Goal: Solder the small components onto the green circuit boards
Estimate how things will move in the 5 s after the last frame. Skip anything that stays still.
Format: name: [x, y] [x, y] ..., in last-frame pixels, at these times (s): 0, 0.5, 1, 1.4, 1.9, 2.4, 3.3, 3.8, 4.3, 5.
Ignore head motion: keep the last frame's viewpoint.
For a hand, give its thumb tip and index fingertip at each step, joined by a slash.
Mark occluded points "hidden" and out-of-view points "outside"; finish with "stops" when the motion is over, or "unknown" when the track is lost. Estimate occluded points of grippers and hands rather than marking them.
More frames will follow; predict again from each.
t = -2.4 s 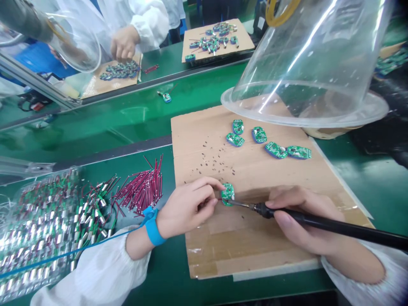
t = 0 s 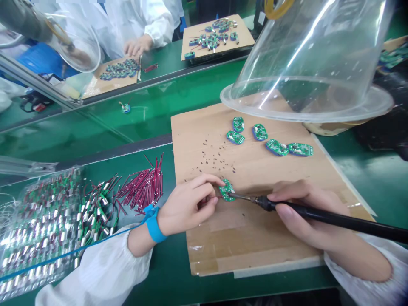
right hand: [274, 203]/[275, 202] [273, 203]/[273, 201] [272, 201]/[272, 201] [273, 202]/[271, 200] [274, 202]/[273, 202] [288, 199]/[288, 193] [287, 202]/[283, 201] [275, 202]/[276, 201] [271, 203]/[274, 201] [272, 204]/[274, 203]

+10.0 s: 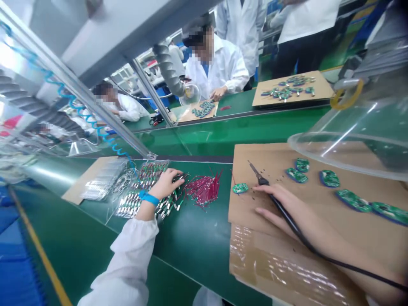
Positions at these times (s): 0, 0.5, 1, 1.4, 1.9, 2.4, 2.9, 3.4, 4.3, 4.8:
black soldering iron: [282, 209] [291, 219] [322, 227] [342, 237] [340, 240] [344, 241] [343, 238] outside [403, 243] outside
green circuit board: [240, 188] [268, 206] [278, 210] [293, 213] [292, 214] [290, 209] [290, 207] [281, 208] stops
short red wire: [233, 179] [263, 193] [273, 194] [277, 189] [277, 189] [277, 187] [277, 187] [273, 184] hidden hidden
left hand: [183, 177]/[183, 172] [169, 169]/[169, 171] [227, 180]/[228, 174] [293, 215]/[287, 215] [296, 222]/[293, 220] [294, 220]/[294, 222] [289, 212]/[286, 215] [276, 205]/[277, 208] stops
right hand: [259, 205]/[257, 188] [275, 213]/[265, 202] [296, 215]/[288, 201] [304, 220]/[302, 210] [305, 222]/[303, 221] [307, 223]/[305, 221] [307, 217]/[305, 219] [360, 221]/[361, 215] [346, 225]/[350, 228] [365, 218]/[365, 225]

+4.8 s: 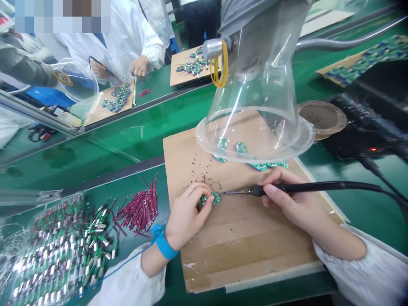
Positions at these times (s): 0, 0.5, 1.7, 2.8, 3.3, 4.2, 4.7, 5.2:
black soldering iron: [290, 189] [287, 195] [285, 194] [290, 189] [291, 189] [304, 182] [339, 206] [405, 191]
green circuit board: [214, 198] [214, 199] [213, 198] [213, 197] [210, 200] [91, 149] [91, 149] hidden
left hand: [211, 198]/[212, 201] [212, 202]/[212, 205] [214, 201]/[212, 205] [214, 200]/[212, 203] [201, 217]/[212, 211] [189, 170]/[183, 148] [190, 168]/[191, 154] [188, 168]/[191, 156]
right hand: [263, 185]/[264, 189] [258, 195]/[261, 195] [256, 194]/[258, 194] [264, 184]/[266, 189] [263, 183]/[263, 186] [284, 167]/[281, 160] [310, 191]/[296, 180] [407, 176]/[386, 145]

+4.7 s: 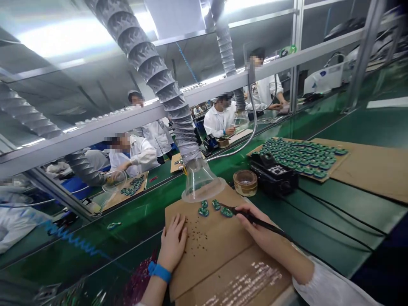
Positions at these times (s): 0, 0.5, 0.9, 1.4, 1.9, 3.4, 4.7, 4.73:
black soldering iron: [258, 222] [280, 206] [275, 212] [235, 240] [223, 258] [220, 255] [231, 231] [231, 231]
green circuit board: [203, 212] [203, 212] [203, 212] [216, 250] [210, 258] [201, 250] stops
left hand: [185, 229]/[186, 217] [184, 229]/[186, 219] [206, 227]/[207, 215] [164, 251]/[166, 252] [155, 254]/[154, 258] [198, 256]/[199, 261] [197, 263]/[196, 270] [197, 263]/[196, 270]
right hand: [240, 215]/[238, 213] [268, 198]/[264, 186] [258, 205]/[258, 199] [225, 243]/[219, 239] [212, 263]/[204, 255] [211, 255]/[200, 245] [221, 239]/[221, 238] [222, 239]/[220, 239]

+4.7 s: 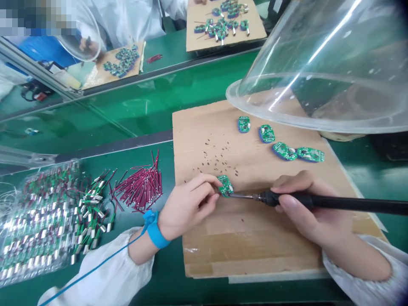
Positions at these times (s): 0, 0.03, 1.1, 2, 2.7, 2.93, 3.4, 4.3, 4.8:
black soldering iron: [322, 202] [321, 202] [319, 203] [318, 189] [243, 198] [246, 199] [243, 196] [280, 207] [279, 210]
green circuit board: [225, 185] [225, 185] [225, 184] [225, 185] [224, 190] [229, 198] [227, 195] [242, 193] [237, 194]
short red wire: hidden hidden hidden hidden [206, 192] [210, 194] [209, 184] hidden hidden
left hand: [215, 196]/[212, 203] [215, 196]/[212, 203] [215, 195]/[212, 201] [215, 195]/[212, 201] [162, 184]/[141, 166] [161, 163]/[150, 150] [102, 173]/[99, 172] [239, 199]/[234, 197] [234, 202]/[233, 199]
right hand: [278, 196]/[278, 196] [277, 196]/[278, 196] [273, 196]/[275, 196] [281, 183]/[277, 179] [232, 196]/[213, 186] [235, 204]/[217, 191] [227, 199]/[218, 186] [247, 199]/[242, 194] [244, 199]/[242, 201]

